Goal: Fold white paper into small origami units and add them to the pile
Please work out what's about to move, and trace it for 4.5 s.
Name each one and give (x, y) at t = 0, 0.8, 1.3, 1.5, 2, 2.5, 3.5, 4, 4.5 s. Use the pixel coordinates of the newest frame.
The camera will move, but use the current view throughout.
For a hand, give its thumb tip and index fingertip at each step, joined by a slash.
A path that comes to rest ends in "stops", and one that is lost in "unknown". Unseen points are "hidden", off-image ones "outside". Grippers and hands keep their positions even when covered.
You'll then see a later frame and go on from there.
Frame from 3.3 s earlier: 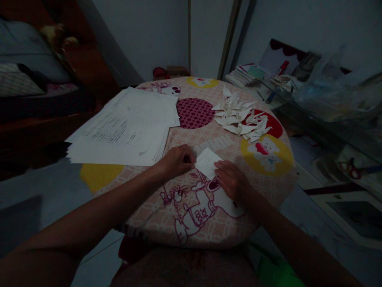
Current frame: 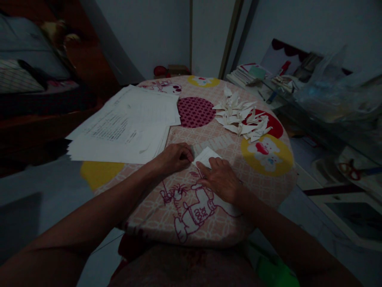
small folded white paper: (208, 159) (207, 159) (210, 161) (211, 161) (210, 162) (210, 163) (208, 165) (210, 171) (209, 170)
left hand: (190, 161)/(193, 163) (196, 158)/(197, 158) (197, 165)/(206, 167) (198, 166)/(206, 167) (198, 167)/(206, 168) (201, 167)/(203, 167) (206, 162)/(208, 140) (207, 166)/(209, 165) (201, 176)/(204, 178)
right hand: (198, 182)/(198, 164) (200, 181)/(201, 166) (214, 179)/(213, 177) (216, 178)/(216, 180) (216, 171)/(213, 172) (213, 161)/(215, 157) (218, 171)/(218, 158) (215, 186)/(211, 179) (214, 178)/(216, 183)

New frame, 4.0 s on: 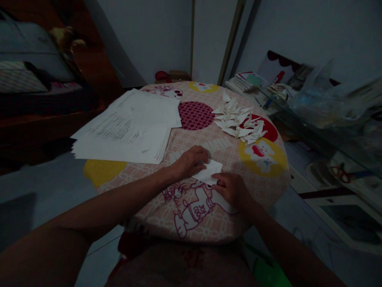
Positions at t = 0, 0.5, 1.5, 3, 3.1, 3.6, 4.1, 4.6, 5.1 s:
left hand: (206, 167)/(207, 165) (200, 176)/(203, 178) (203, 181)/(200, 183) (195, 176)/(195, 180) (195, 176)/(195, 180) (195, 176)/(194, 180) (196, 176)/(197, 175) (199, 180)/(208, 181) (200, 180)/(208, 182)
right hand: (213, 186)/(210, 179) (213, 178)/(214, 183) (207, 184)/(211, 187) (211, 179)/(212, 181) (212, 178)/(213, 181) (210, 177)/(213, 180) (210, 177)/(213, 179) (218, 177)/(218, 179) (219, 178)/(221, 180)

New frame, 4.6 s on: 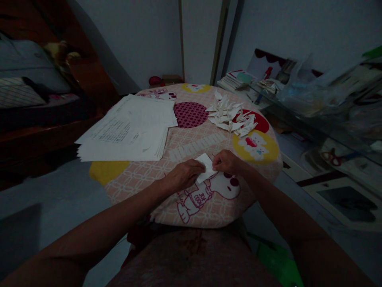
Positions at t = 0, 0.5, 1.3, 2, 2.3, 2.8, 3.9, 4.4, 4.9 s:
small folded white paper: (206, 167) (206, 167) (205, 167) (206, 167) (203, 149) (200, 147) stops
left hand: (198, 173)/(206, 174) (198, 173)/(206, 174) (199, 173)/(206, 174) (201, 175)/(205, 174) (199, 156)/(203, 157) (197, 153)/(203, 153) (191, 156)/(199, 155) (190, 156)/(192, 159) (196, 155)/(202, 154)
right hand: (216, 169)/(215, 171) (216, 170)/(218, 171) (210, 171)/(210, 170) (213, 169)/(219, 170) (210, 151)/(214, 152) (205, 147)/(203, 148) (207, 146)/(206, 146) (205, 148)/(202, 147) (207, 147)/(203, 149)

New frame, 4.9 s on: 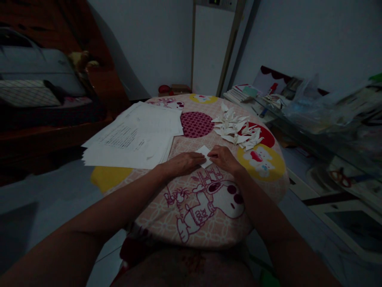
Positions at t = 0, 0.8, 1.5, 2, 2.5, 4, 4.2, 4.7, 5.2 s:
left hand: (199, 165)/(206, 165) (200, 149)/(196, 154) (197, 157)/(201, 159) (198, 173)/(201, 164) (197, 166)/(196, 169) (194, 162)/(193, 163) (194, 163)/(194, 156) (193, 165)/(192, 153) (195, 161)/(192, 162)
right hand: (211, 158)/(207, 159) (211, 153)/(216, 159) (210, 161)/(214, 164) (208, 166)/(202, 164) unknown

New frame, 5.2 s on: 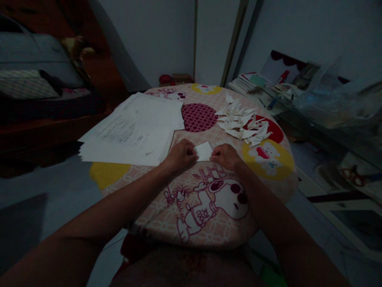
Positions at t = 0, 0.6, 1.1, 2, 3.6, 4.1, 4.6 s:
left hand: (197, 157)/(194, 158) (196, 156)/(194, 159) (197, 156)/(194, 159) (194, 156)/(197, 153) (193, 162)/(200, 166) (188, 160)/(195, 167) (190, 160)/(194, 164)
right hand: (211, 159)/(211, 159) (212, 158)/(212, 159) (214, 158)/(213, 160) (215, 157)/(214, 159) (209, 158)/(207, 157) (202, 158)/(204, 157) (212, 157)/(216, 156)

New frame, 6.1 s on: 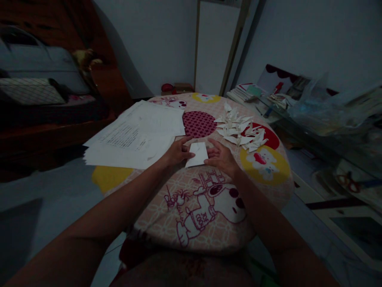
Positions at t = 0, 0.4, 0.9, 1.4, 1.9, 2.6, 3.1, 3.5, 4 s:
small folded white paper: (198, 154) (197, 161) (200, 161) (203, 160) stops
left hand: (195, 157)/(193, 138) (195, 160)/(200, 142) (195, 159)/(201, 155) (201, 170)/(199, 165) (198, 159)/(198, 162) stops
right hand: (203, 162)/(204, 142) (207, 164)/(199, 162) (204, 168)/(203, 171) (205, 165)/(205, 168) (209, 165)/(208, 167) (207, 166)/(209, 170) (208, 165)/(209, 170) (208, 166)/(209, 169) (210, 168)/(208, 168)

